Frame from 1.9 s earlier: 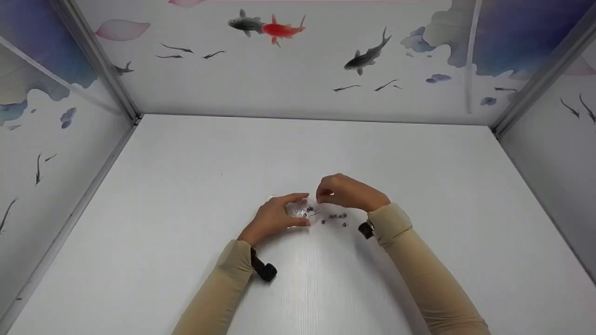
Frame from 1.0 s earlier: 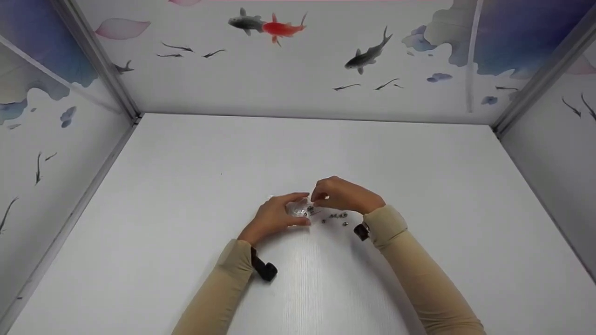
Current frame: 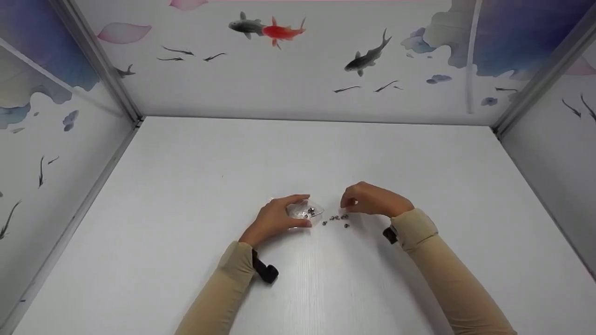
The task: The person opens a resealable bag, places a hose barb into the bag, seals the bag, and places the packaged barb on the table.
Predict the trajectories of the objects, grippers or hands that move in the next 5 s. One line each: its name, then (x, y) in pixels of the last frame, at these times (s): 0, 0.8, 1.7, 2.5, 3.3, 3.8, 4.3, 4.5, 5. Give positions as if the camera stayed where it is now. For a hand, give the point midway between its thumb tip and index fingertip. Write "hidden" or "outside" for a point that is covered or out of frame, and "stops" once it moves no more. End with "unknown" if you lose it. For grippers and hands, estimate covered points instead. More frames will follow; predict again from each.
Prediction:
small metal hose barb: (346, 217) (345, 217) (345, 215) (339, 208) (323, 206) (314, 207) hidden hidden hidden
right hand: (348, 212) (349, 218) (348, 219) (343, 212) (327, 208) (320, 209) (326, 210) (332, 212) (342, 217)

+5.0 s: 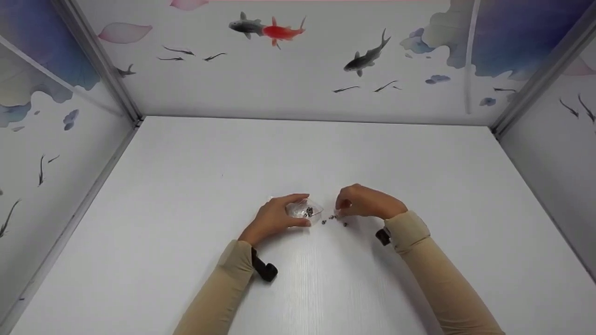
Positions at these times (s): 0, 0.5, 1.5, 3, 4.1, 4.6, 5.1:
small metal hose barb: (341, 217) (340, 217) (338, 216) (315, 206) hidden hidden hidden
right hand: (342, 216) (344, 220) (343, 217) (321, 209) (339, 218) stops

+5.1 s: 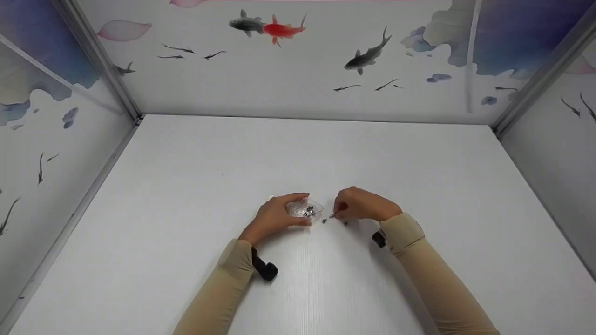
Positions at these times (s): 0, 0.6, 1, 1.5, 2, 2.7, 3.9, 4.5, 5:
small metal hose barb: (335, 216) (335, 216) (333, 214) (328, 207) (321, 205) hidden hidden hidden hidden
right hand: (340, 218) (340, 216) (339, 214) (333, 210) (326, 208) (322, 208) (336, 218) stops

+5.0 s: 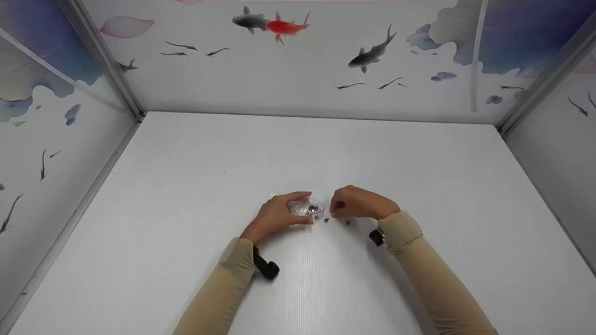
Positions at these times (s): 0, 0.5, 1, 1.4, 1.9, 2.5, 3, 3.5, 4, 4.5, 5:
small metal hose barb: (332, 214) (330, 209) (327, 203) (321, 201) (315, 202) hidden hidden hidden hidden hidden hidden
right hand: (337, 216) (335, 212) (332, 206) (325, 203) (320, 205) (326, 207) (338, 214) (348, 222) stops

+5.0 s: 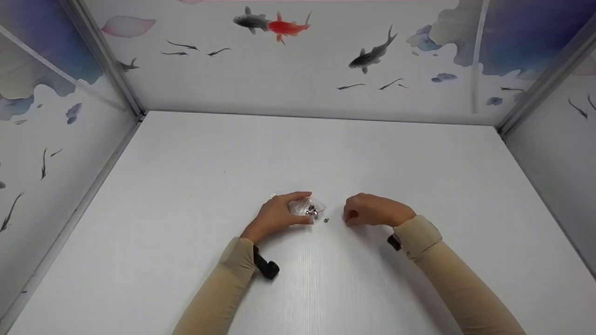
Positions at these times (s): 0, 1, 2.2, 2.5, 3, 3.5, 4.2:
small metal hose barb: (346, 223) (334, 211) (315, 206) hidden hidden hidden hidden
right hand: (351, 225) (339, 213) (320, 208) (322, 209) (331, 218) (330, 223) (334, 223)

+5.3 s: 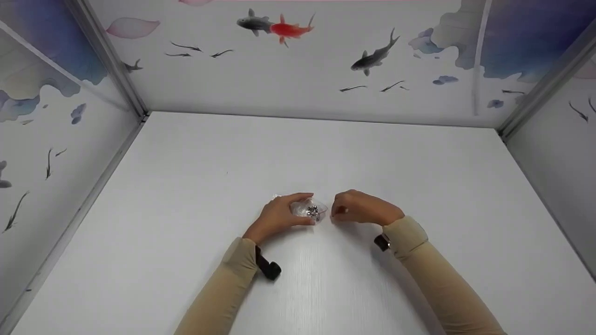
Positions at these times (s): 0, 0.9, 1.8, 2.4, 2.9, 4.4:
small metal hose barb: (332, 220) (327, 206) (316, 203) hidden hidden hidden
right hand: (339, 219) (331, 209) (321, 206) (326, 206) (325, 219) (337, 210)

